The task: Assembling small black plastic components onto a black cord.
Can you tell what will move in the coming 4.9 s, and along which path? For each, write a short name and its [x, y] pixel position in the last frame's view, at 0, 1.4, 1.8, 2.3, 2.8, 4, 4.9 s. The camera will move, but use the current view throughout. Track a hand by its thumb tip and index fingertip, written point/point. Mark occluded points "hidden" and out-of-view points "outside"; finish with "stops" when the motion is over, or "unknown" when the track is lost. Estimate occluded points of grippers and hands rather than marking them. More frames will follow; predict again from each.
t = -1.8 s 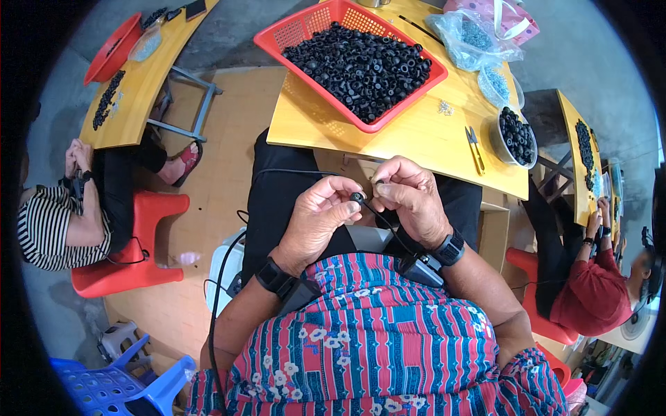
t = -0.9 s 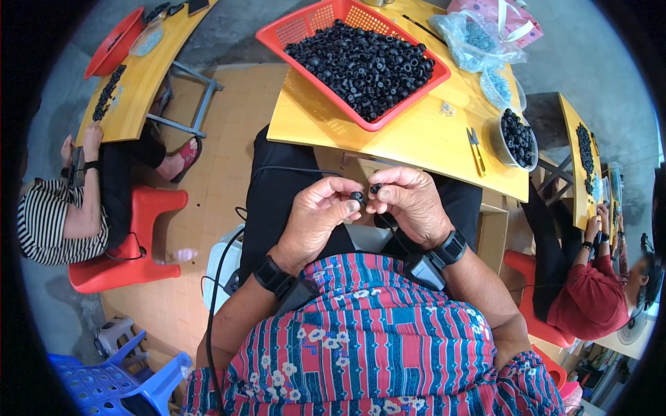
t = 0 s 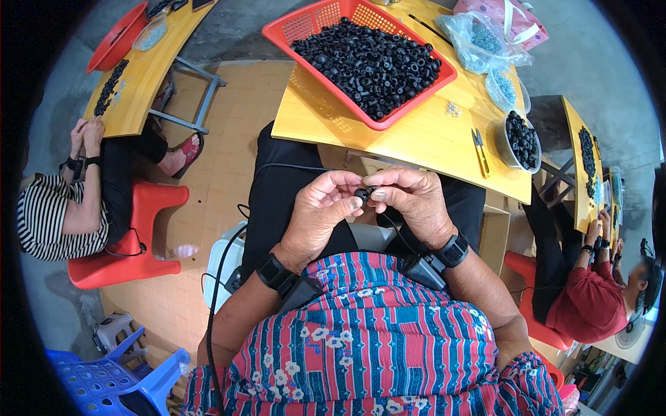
left hand: [357, 201]/[359, 182] [360, 204]/[361, 180] [361, 204]/[361, 180] [360, 209]/[361, 183] [360, 207]/[361, 183] [368, 198]/[375, 174] [353, 195]/[359, 177]
right hand: [374, 194]/[367, 182] [371, 198]/[361, 189] [373, 193]/[363, 190] [374, 191]/[362, 201] [372, 189]/[356, 201] [365, 196]/[362, 202] [520, 129]/[525, 131]

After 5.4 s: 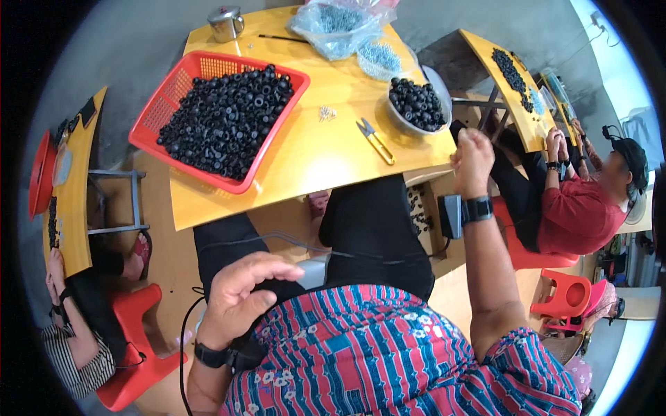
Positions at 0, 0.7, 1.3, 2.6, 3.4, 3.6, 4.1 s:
clear plastic bowl: [418, 107] [418, 107] [458, 140] [463, 229] [414, 107] stops
left hand: [278, 299]/[289, 268] outside outside [328, 277]/[340, 246] [286, 258]/[294, 230] [279, 252]/[289, 226] [267, 250]/[278, 224]
right hand: [461, 130]/[462, 130] [439, 130]/[439, 115] [472, 171]/[476, 146] [453, 231]/[476, 224] [439, 118]/[433, 122] [437, 117]/[431, 123] [416, 135]/[414, 128]

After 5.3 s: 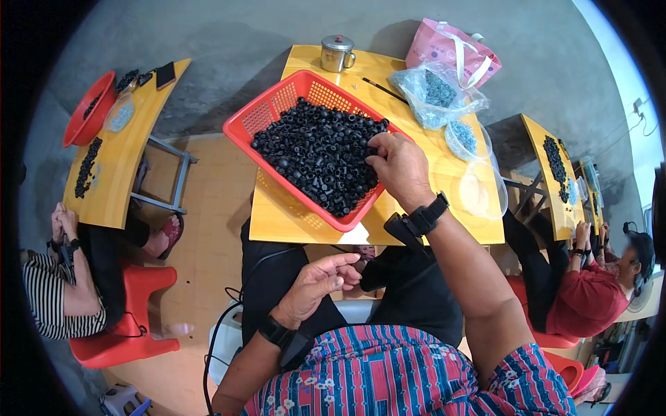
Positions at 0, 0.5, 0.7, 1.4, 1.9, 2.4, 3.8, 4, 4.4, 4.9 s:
round black plastic cap: [371, 152] [379, 219] [372, 254] [340, 276] [338, 270] [339, 270] [340, 270] [345, 267] [349, 270] [354, 276]
tiny metal spring: hidden hidden hidden hidden hidden hidden [416, 184] [400, 215] [359, 267] [358, 274]
left hand: [343, 278]/[355, 258] [340, 277]/[346, 256] [343, 276]/[353, 262] [332, 281]/[344, 271] [335, 273]/[340, 269] [337, 273]/[342, 269] [337, 273]/[345, 267] [342, 272]/[348, 264] [349, 276]/[351, 264] [353, 283]/[353, 274]
right hand: [373, 160]/[375, 146] [381, 228]/[374, 211] [376, 262]/[367, 247] [371, 258]/[366, 249] [414, 204]/[414, 186] [411, 198]/[413, 189] [420, 189]/[420, 188] [406, 219]/[408, 217] [374, 266]/[373, 265] [371, 272]/[371, 270]

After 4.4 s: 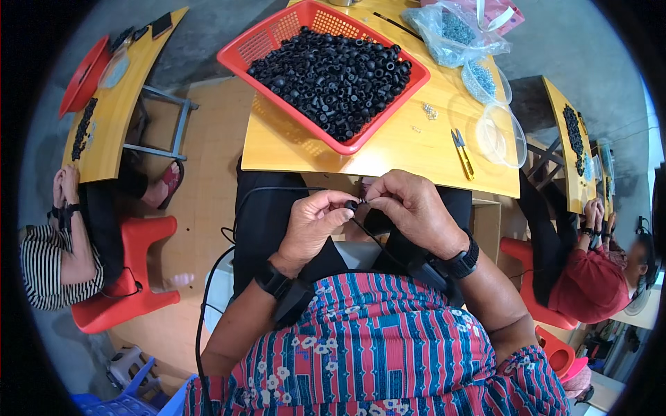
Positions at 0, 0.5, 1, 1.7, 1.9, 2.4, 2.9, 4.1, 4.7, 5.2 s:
small black plastic insert: hidden hidden hidden hidden hidden [356, 95] [374, 92] [355, 192] [354, 197] [354, 199]
left hand: [350, 213]/[353, 200] [355, 222]/[356, 211] [353, 223]/[356, 215] [349, 211]/[353, 203] [348, 211]/[354, 204] [346, 208]/[353, 201] [343, 206]/[349, 198] [338, 207]/[344, 196] [343, 211]/[348, 202] [345, 212]/[348, 204]
right hand: [379, 202]/[378, 200] [375, 209]/[375, 207] [365, 216]/[367, 215] [358, 106]/[355, 87] [354, 103]/[356, 86] [359, 102]/[362, 90] [370, 100]/[374, 89] [362, 195]/[354, 183] [360, 200]/[351, 190] [359, 201]/[353, 192]

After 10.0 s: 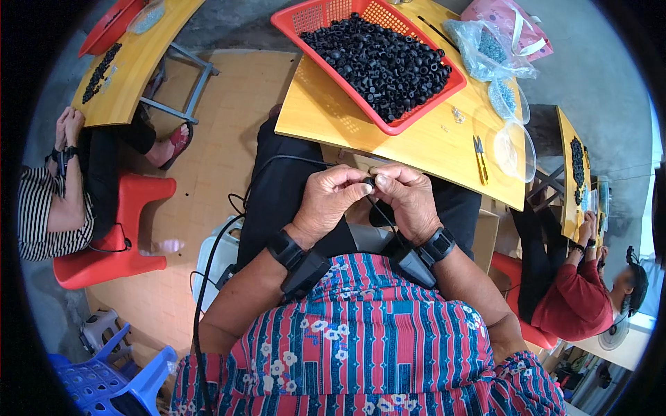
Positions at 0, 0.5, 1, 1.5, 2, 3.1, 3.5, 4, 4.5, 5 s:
right hand: [379, 179]/[376, 174] [382, 182]/[377, 174] [385, 176]/[369, 180] [387, 181]/[377, 193] [385, 180]/[384, 177] [385, 179]/[370, 177] [384, 177]/[377, 187] [377, 188]/[375, 196] stops

